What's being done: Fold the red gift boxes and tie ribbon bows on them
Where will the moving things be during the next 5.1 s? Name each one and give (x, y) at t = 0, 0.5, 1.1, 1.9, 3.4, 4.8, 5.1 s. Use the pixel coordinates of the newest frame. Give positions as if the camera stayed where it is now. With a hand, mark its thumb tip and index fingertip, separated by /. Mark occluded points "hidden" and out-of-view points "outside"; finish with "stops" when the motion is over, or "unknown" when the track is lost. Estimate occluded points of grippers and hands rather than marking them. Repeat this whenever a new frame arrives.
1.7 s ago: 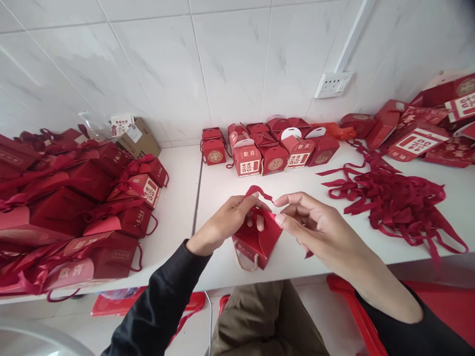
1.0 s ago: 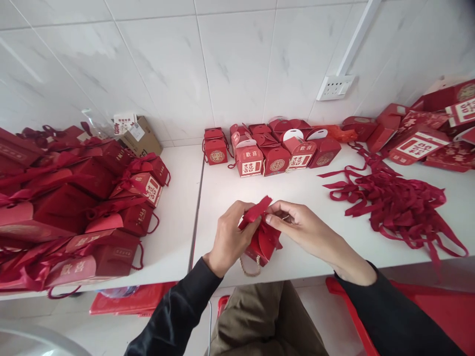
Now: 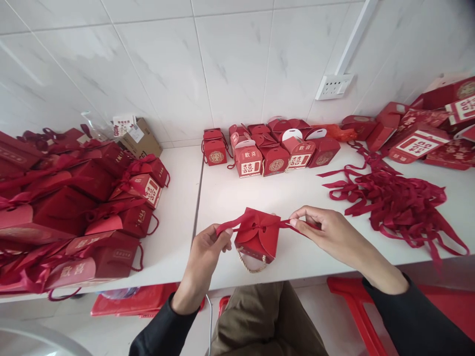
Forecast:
red gift box with gold emblem and pale handle: (257, 239) (257, 237) (258, 237) (262, 237) (263, 235) (268, 241) (266, 238)
left hand: (231, 225)/(230, 236) (228, 209)/(214, 192) (236, 219)/(243, 220) (253, 212)/(258, 219) (247, 212)/(249, 216) (268, 220)/(275, 229) (268, 213)/(267, 235)
right hand: (291, 218)/(293, 226) (287, 223)/(287, 230) (284, 218)/(283, 219) (286, 216)/(278, 211) (276, 215)/(280, 222) (271, 212)/(263, 213) (271, 212)/(269, 218)

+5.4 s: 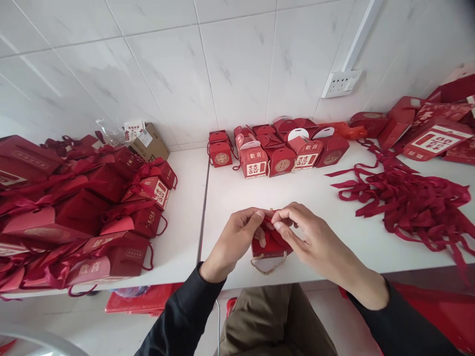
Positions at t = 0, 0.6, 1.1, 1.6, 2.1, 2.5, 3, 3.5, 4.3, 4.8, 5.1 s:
red satin ribbon: (269, 223) (270, 221) (268, 226) (271, 236) (268, 231) (267, 230) (267, 225) (264, 229) (264, 233) stops
left hand: (268, 211)/(278, 220) (267, 226)/(272, 215) (257, 226)/(270, 224) (257, 230)/(267, 227) (251, 232)/(259, 222) (247, 247)/(258, 233) (251, 252)/(262, 236) (245, 249)/(252, 232) (223, 237)/(220, 231) (258, 239)/(261, 239) (259, 242)/(262, 245)
right hand: (280, 221)/(276, 226) (276, 221)/(268, 204) (269, 224)/(267, 228) (268, 222)/(265, 232) (273, 220)/(274, 229) (279, 214)/(281, 223) (272, 212)/(273, 219) (276, 211)/(272, 210) (287, 203)/(282, 205) (270, 216)/(270, 221) (273, 213)/(272, 219)

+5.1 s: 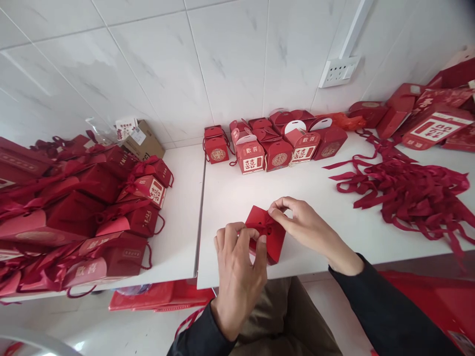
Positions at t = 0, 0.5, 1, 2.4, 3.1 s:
red satin ribbon: (265, 228) (264, 229) (263, 230) (262, 236) (260, 238)
left hand: (256, 238)/(260, 241) (254, 248)/(260, 253) (246, 232)/(250, 234) (258, 212)/(260, 219) (231, 237)/(232, 217)
right hand: (270, 208)/(269, 215) (265, 206)/(264, 213) (273, 210)/(267, 210) (277, 243)/(275, 252) (278, 246)/(279, 243)

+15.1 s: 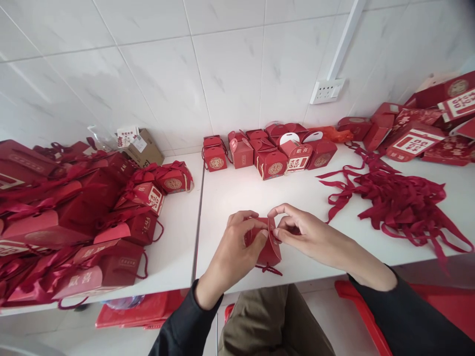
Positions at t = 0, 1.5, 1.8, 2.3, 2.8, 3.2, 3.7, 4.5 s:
red satin ribbon: (334, 208) (327, 210) (322, 217) (317, 221) (249, 234) (262, 232) (263, 224) (268, 227)
left hand: (262, 233)/(271, 230) (250, 227)/(250, 218) (243, 239)/(237, 217) (241, 230)/(243, 233) unknown
right hand: (273, 231)/(268, 221) (259, 219)/(259, 226) (254, 228)/(257, 237) (247, 227)/(249, 235) (304, 236)/(303, 255) (287, 228)/(290, 252) (302, 214)/(300, 218) (283, 208)/(275, 217)

